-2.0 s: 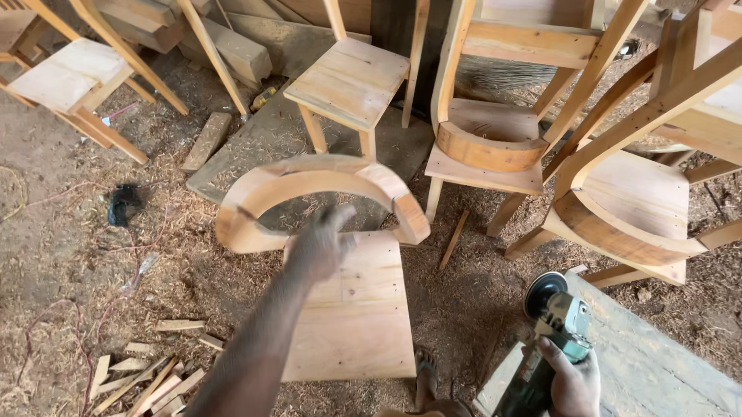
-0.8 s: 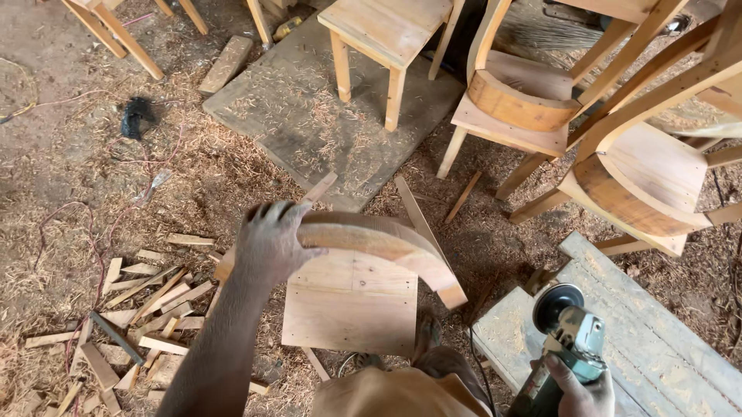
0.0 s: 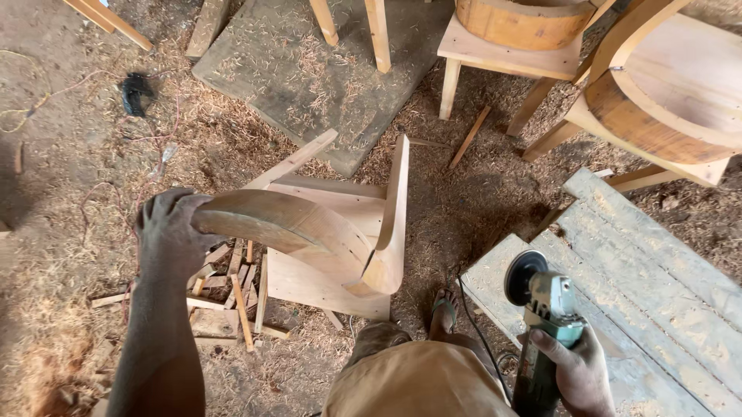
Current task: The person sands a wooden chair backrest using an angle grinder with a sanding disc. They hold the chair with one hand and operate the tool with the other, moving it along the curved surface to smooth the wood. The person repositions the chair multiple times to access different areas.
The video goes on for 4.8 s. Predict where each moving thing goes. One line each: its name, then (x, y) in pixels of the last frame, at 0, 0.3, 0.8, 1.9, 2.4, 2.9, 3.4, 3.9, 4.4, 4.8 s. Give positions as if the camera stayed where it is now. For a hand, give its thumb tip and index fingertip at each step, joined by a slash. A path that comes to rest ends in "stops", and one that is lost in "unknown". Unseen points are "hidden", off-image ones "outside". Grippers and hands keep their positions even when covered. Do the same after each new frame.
wooden chair with curved backrest: (325, 232) (329, 224) (319, 212) stops
green angle grinder with sanding disc: (547, 324) (512, 312) (450, 295) (425, 286) (429, 286) (427, 284) (429, 283) (427, 282) (419, 285) (428, 282)
left hand: (227, 241)/(209, 202) (231, 229)/(196, 177) (295, 209)/(213, 219) (297, 211)/(218, 226) (294, 215)/(215, 229) (294, 215)/(214, 227) (293, 216)/(214, 228) stops
right hand: (534, 333)/(544, 313) (506, 309)/(503, 296) (441, 291)/(435, 280) (416, 289)/(410, 266) (415, 282)/(411, 264) (413, 287)/(411, 267) (417, 279)/(411, 265) (412, 284)/(409, 263) (409, 295)/(405, 268) (413, 286)/(412, 265)

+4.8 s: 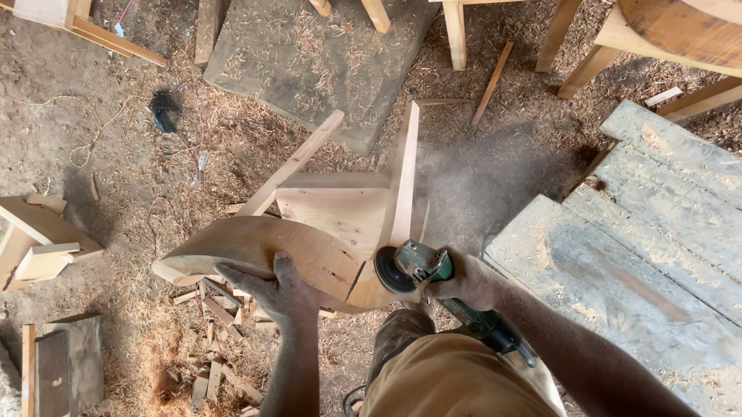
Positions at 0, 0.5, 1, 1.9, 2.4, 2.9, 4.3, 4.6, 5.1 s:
green angle grinder with sanding disc: (445, 286) (453, 279) (443, 291) (447, 289) (429, 302) (451, 283) (416, 294) (431, 289) (450, 272)
right hand: (426, 296)/(428, 266) (436, 280)/(436, 259) (427, 303)/(426, 270) (433, 297)/(436, 271) (417, 319)/(416, 281) (432, 287)/(428, 264) (406, 314)/(404, 274) (417, 304)/(416, 270) (426, 277)/(430, 257)

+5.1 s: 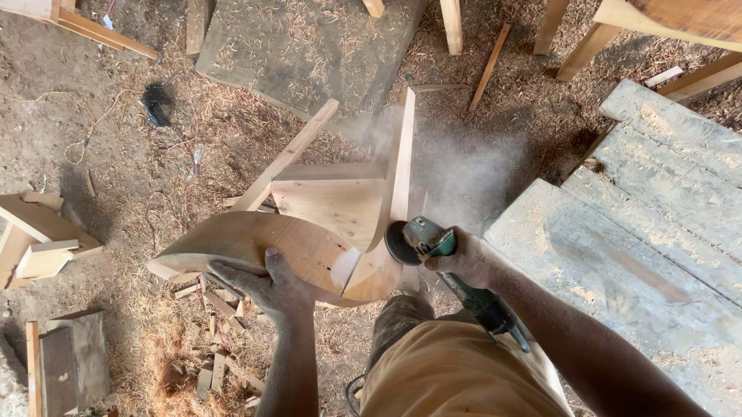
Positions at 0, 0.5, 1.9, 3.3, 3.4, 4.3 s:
green angle grinder with sanding disc: (449, 262) (421, 285) (451, 261) (444, 232) (445, 226) (437, 266)
right hand: (424, 267)/(428, 247) (411, 303)/(410, 261) (432, 266)/(436, 245) (429, 240)/(437, 215) (429, 231)/(435, 211) (429, 284)/(427, 254)

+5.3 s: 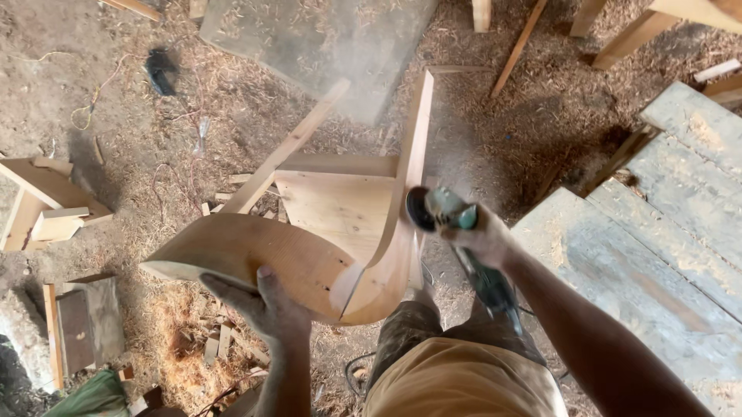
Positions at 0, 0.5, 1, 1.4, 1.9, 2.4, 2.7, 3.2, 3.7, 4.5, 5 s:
wooden chair with curved backrest: (319, 220) (305, 229) (309, 235) (311, 235) (310, 234) (311, 234) (311, 231) (312, 234) (313, 234) (314, 228) (318, 237)
green angle grinder with sanding disc: (466, 237) (411, 286) (433, 302) (457, 303) (431, 313) (411, 312) (426, 316) (424, 313) (442, 319) (422, 319) (452, 291)
left hand: (263, 267)/(197, 277) (246, 283)/(203, 283) (246, 282)/(202, 283) (246, 283)/(202, 283) (246, 278)/(203, 276) (250, 270)/(203, 271) (249, 264)/(198, 265) (247, 260)/(195, 264) (246, 255)/(192, 260) (245, 247)/(193, 256) (246, 267)/(187, 277)
right hand: (444, 237)/(443, 225) (399, 312)/(400, 268) (418, 322)/(421, 280) (439, 317)/(437, 282) (425, 336)/(418, 295) (398, 338)/(393, 288) (420, 346)/(414, 293) (414, 338)/(410, 289) (430, 342)/(427, 296) (403, 345)/(405, 291) (437, 303)/(436, 272)

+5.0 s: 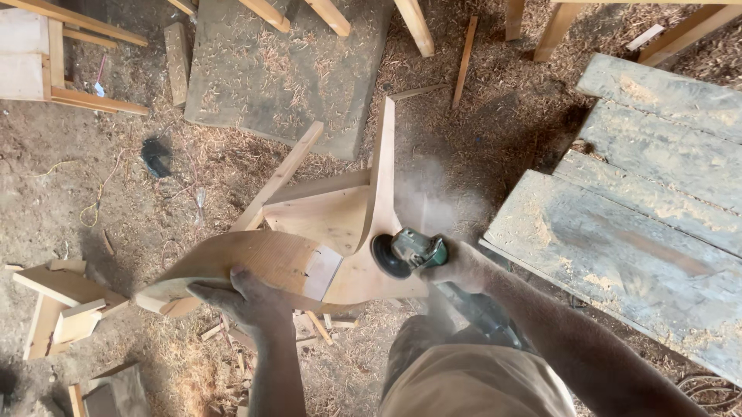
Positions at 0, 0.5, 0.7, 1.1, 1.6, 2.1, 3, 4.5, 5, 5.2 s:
wooden chair with curved backrest: (304, 234) (304, 226) (297, 216) (275, 218) (271, 217) (279, 213) (285, 214) (285, 224) stops
green angle grinder with sanding disc: (438, 269) (461, 218) (465, 214) (436, 208) (425, 214) (477, 232) (404, 236) (445, 265) (411, 265) (431, 274)
left hand: (238, 264)/(186, 286) (253, 274)/(207, 296) (262, 271)/(212, 289) (269, 272)/(217, 288) (275, 267)/(225, 281) (269, 256)/(222, 275) (265, 253)/(221, 269) (256, 258)/(216, 265) (255, 255)/(220, 255) (254, 252)/(218, 252)
right hand: (425, 282)/(421, 256) (445, 214)/(447, 210) (449, 217)/(445, 212) (430, 230)/(424, 205) (427, 234)/(420, 209) (462, 245)/(467, 219) (401, 262)/(395, 228) (441, 281)/(428, 256) (400, 287)/(390, 253) (427, 293)/(415, 262)

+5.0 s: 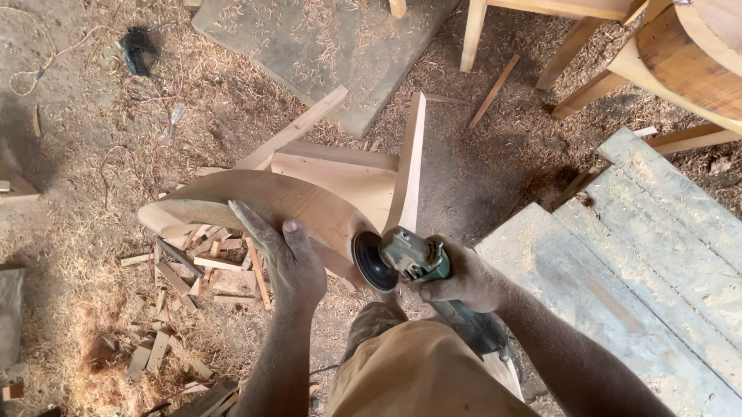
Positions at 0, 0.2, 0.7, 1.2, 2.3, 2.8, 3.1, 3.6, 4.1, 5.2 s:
wooden chair with curved backrest: (317, 197) (320, 200) (319, 205) (317, 206) (323, 204) (324, 201) (327, 204) (331, 208) stops
green angle grinder with sanding disc: (434, 276) (444, 288) (449, 293) (434, 287) (439, 281) (480, 288) (484, 257) (472, 245) (472, 246) (490, 184)
left hand: (289, 220)/(232, 205) (287, 216)/(229, 202) (290, 213)/(233, 197) (291, 207)/(232, 192) (286, 210)/(227, 197) (288, 222)/(230, 211) (306, 251)/(250, 235) (326, 262)/(270, 249) (332, 263)/(277, 250) (329, 269)/(276, 257)
right hand: (422, 295)/(409, 256) (439, 307)/(427, 272) (441, 305)/(428, 276) (426, 302)/(408, 262) (431, 289)/(413, 260) (462, 286)/(459, 270) (468, 274)/(457, 246) (460, 267)/(458, 237) (464, 269)/(458, 238) (468, 184)/(479, 170)

